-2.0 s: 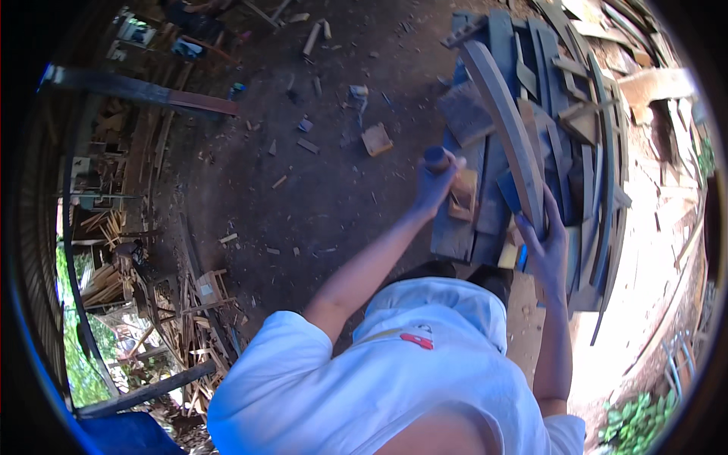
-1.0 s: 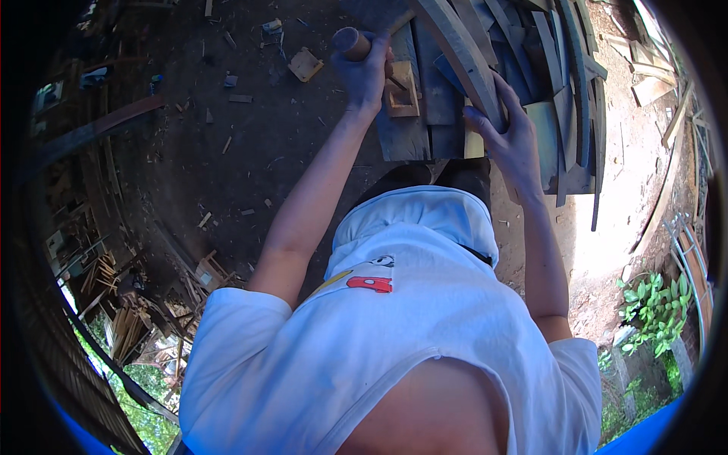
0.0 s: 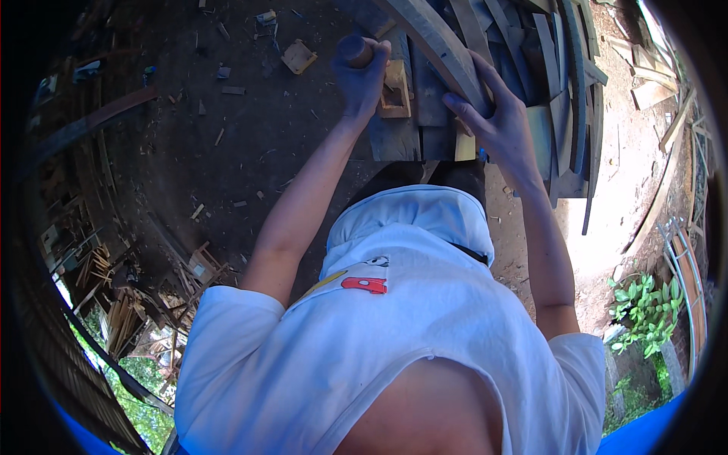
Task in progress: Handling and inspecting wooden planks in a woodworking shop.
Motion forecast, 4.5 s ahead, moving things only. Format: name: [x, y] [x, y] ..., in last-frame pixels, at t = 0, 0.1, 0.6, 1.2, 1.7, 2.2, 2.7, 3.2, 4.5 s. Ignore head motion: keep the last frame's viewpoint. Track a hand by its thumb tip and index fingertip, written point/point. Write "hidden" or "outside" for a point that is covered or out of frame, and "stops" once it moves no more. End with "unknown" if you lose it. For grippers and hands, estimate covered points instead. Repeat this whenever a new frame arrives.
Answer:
long wooden beam: [438, 43] [437, 38] [363, 38] [447, 34] [459, 40] [390, 28] [470, 50] [383, 34] [402, 39]
wooden-handled chisel: [362, 59] [364, 60] [376, 72] [351, 60] [378, 56] [390, 62] [370, 54] [392, 68] [388, 63]
left hand: [389, 46]/[384, 52] [392, 47]/[386, 52] [401, 56]/[396, 53] [373, 42]/[366, 49] [406, 45]/[398, 48] [414, 57]/[407, 50] [396, 38]/[387, 44] [423, 56]/[415, 51] [417, 57]/[406, 47]
right hand: [449, 102]/[470, 54] [445, 97]/[466, 44] [423, 105]/[439, 33] [446, 90]/[467, 32] [447, 91]/[476, 27] [421, 97]/[442, 29] [464, 100]/[482, 55] [428, 112]/[449, 48] [428, 113]/[446, 49]

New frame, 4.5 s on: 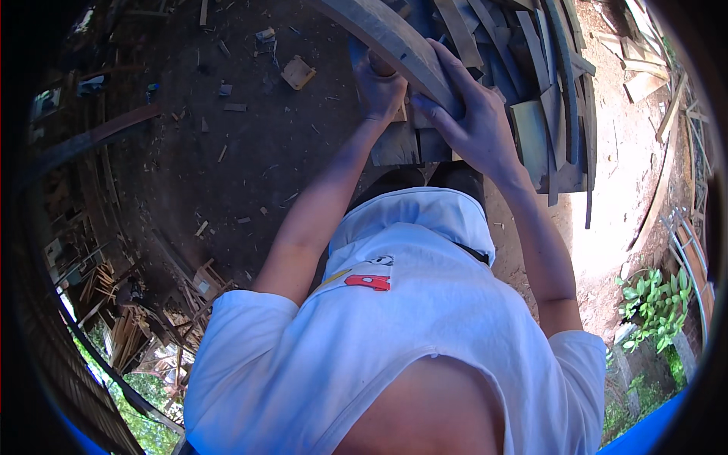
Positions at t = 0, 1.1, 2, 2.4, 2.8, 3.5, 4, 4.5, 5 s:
long wooden beam: [392, 40] [424, 47] [358, 26] [384, 37] [372, 39] [345, 50] [450, 61] stops
wooden-handled chisel: [383, 68] [370, 56] [398, 79] [346, 77] [356, 71] [362, 78] [335, 83] stops
wooden block with rectangular mortise: [400, 110] [400, 110] [400, 110] [400, 110] [400, 110] [400, 110] [382, 98] [381, 98] [401, 94]
left hand: [410, 61]/[399, 53] [389, 42]/[385, 49] [421, 71]/[414, 63] [363, 57]/[363, 69] [368, 56]/[365, 62] [389, 72]/[381, 58] [344, 58]/[337, 65] [362, 60]/[353, 65] [340, 54]/[335, 66]
right hand: [421, 108]/[434, 47] [440, 105]/[458, 60] [424, 106]/[428, 48] [436, 117]/[445, 66] [422, 116]/[432, 63] [399, 110]/[404, 54] [439, 108]/[463, 72] stops

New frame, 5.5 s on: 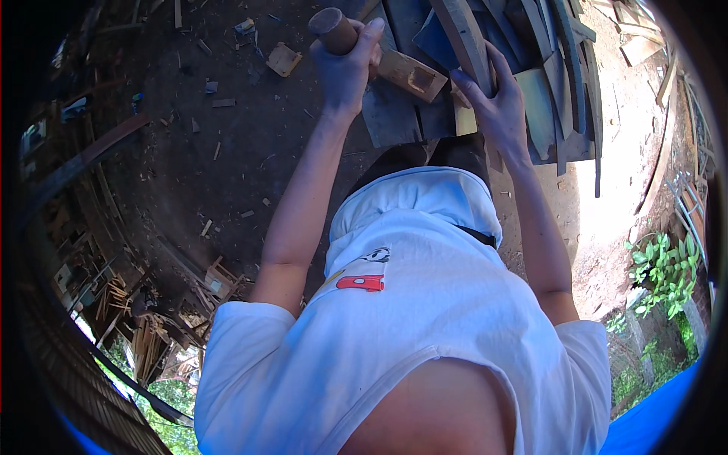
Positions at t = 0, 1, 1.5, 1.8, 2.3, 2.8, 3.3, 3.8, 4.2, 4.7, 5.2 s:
long wooden beam: [462, 28] [493, 25] [485, 24] [481, 20] [465, 13] [422, 7] [478, 26] [474, 16] [332, 4] [465, 13] [473, 27]
wooden-handled chisel: [350, 43] [370, 25] [381, 27] [389, 28] [392, 36] [375, 40] [373, 44] [383, 46] [371, 46] [358, 45] [370, 35]
wooden block with rectangular mortise: [412, 75] [426, 57] stops
left hand: [384, 32]/[374, 38] outside [409, 14]/[393, 8] [424, 18]/[406, 12] [420, 24]/[408, 23] [381, 17]/[366, 10] [386, 23]/[374, 21] [404, 30]/[391, 29] [395, 40]/[383, 32] [357, 18]/[347, 23] [373, 8]/[368, 16]
right hand: [453, 77]/[478, 43] [486, 72]/[508, 43] [482, 71]/[502, 44] [479, 69]/[498, 40] [462, 66]/[482, 5] [457, 81]/[464, 19] [481, 86]/[498, 40] [470, 78]/[496, 10] [436, 104]/[435, 18] [487, 89]/[502, 57] [489, 108]/[508, 76]

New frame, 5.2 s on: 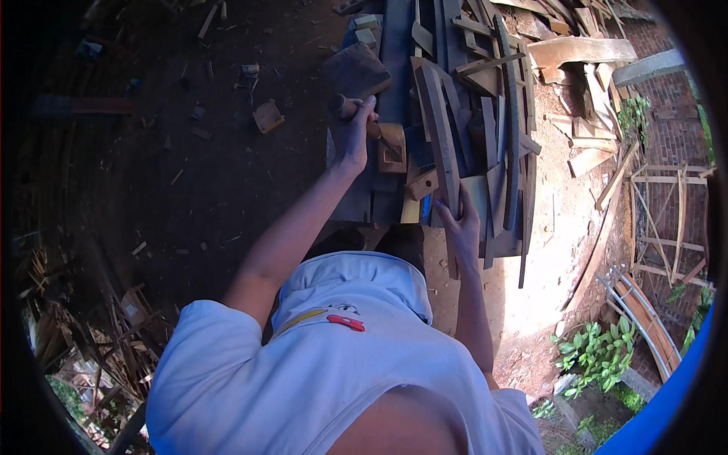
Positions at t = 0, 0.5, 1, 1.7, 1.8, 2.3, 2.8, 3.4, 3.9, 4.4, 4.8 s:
long wooden beam: [440, 134] [436, 135] [447, 121] [443, 108] [439, 83] [419, 69] [387, 92] [396, 87] [397, 77] [420, 61] [411, 92]
wooden-handled chisel: [362, 121] [384, 112] [381, 115] [383, 112] [395, 118] [416, 120] hidden hidden [397, 112] [399, 110] [386, 111]
left hand: [373, 99]/[366, 105] [415, 107]/[399, 108] [403, 109]/[391, 108] [401, 103]/[392, 102] [414, 109]/[405, 108] [430, 119]/[421, 104] [423, 110]/[414, 109] [419, 114]/[406, 102] [415, 113]/[405, 101] [418, 108]/[406, 107] [406, 104]/[399, 103]
right hand: [436, 202]/[457, 179] [435, 204]/[456, 179] [453, 185]/[469, 158] [459, 169]/[469, 141] [461, 159]/[470, 125] [456, 158]/[472, 106] [448, 164]/[456, 111] [447, 158]/[462, 106] [446, 155]/[457, 105] [455, 148]/[469, 103] [443, 155]/[451, 118]

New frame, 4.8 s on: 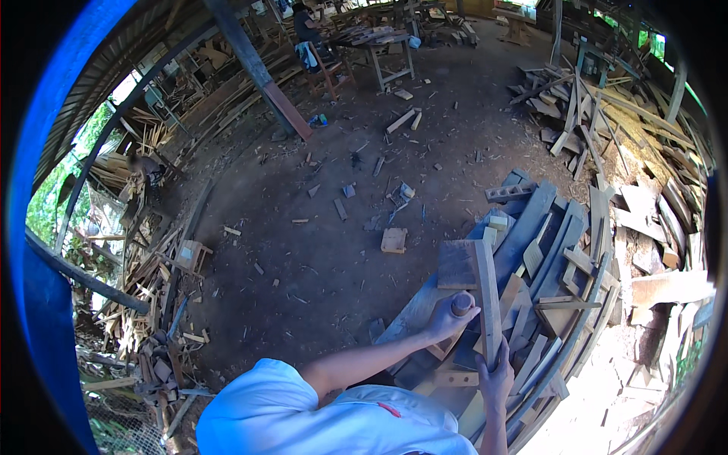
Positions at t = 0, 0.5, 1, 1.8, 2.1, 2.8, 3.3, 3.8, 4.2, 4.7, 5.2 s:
long wooden beam: [489, 301] [469, 346] [467, 346] [505, 305] [506, 334] [508, 326] [512, 324] [500, 318] [488, 301] [512, 322] [507, 323]
wooden-handled chisel: [460, 307] [464, 294] [468, 293] [439, 302] [445, 305] [459, 307] [466, 317] [466, 316] [463, 309] [459, 300] [454, 306]
left hand: [477, 310]/[473, 307] [484, 295]/[477, 296] [487, 296]/[480, 297] [460, 295]/[448, 298] [468, 297]/[457, 300] [481, 311]/[472, 310] [487, 324]/[478, 323] [485, 322]/[484, 315] [493, 319]/[491, 315] [481, 301]/[473, 299] [475, 310]/[465, 309]
right hand: [478, 362]/[505, 338] [464, 389]/[484, 366] [464, 394]/[484, 369] [484, 369]/[505, 352] [486, 377]/[513, 360] [489, 368]/[517, 348] [492, 358]/[524, 330] [477, 356]/[513, 322] [481, 349]/[513, 319] [490, 350]/[522, 323] [487, 358]/[516, 338]

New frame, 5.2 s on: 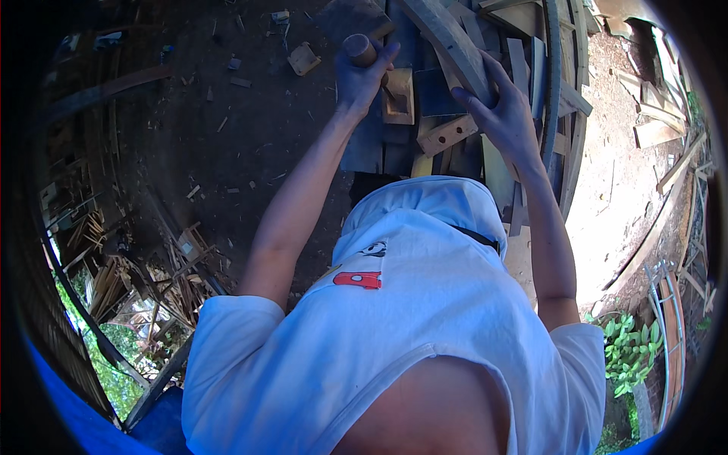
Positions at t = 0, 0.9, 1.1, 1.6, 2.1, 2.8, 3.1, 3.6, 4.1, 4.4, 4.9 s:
long wooden beam: [449, 40] [429, 34] [463, 29] [441, 31] [364, 34] outside [369, 47] [383, 42] [425, 85] [435, 89] [437, 87]
wooden-handled chisel: [370, 61] [363, 68] [360, 63] [380, 68] [380, 73] [405, 69] [405, 83] [401, 74] [321, 81] [354, 75] [417, 102]
left hand: [397, 49]/[386, 56] [384, 48]/[373, 53] [386, 45]/[372, 52] [412, 60]/[400, 62] [404, 70]/[398, 63] [430, 63]/[417, 72] [430, 78]/[426, 73] [427, 72]/[423, 64] [310, 58]/[319, 70] [369, 76]/[359, 77] [423, 110]/[401, 107]
right hand: [457, 93]/[478, 54] [432, 96]/[448, 40] [457, 81]/[477, 43] [446, 96]/[468, 36] [427, 113]/[436, 41] [462, 102]/[477, 53] [448, 121]/[455, 55] [442, 126]/[450, 71] [463, 133]/[475, 102] stops

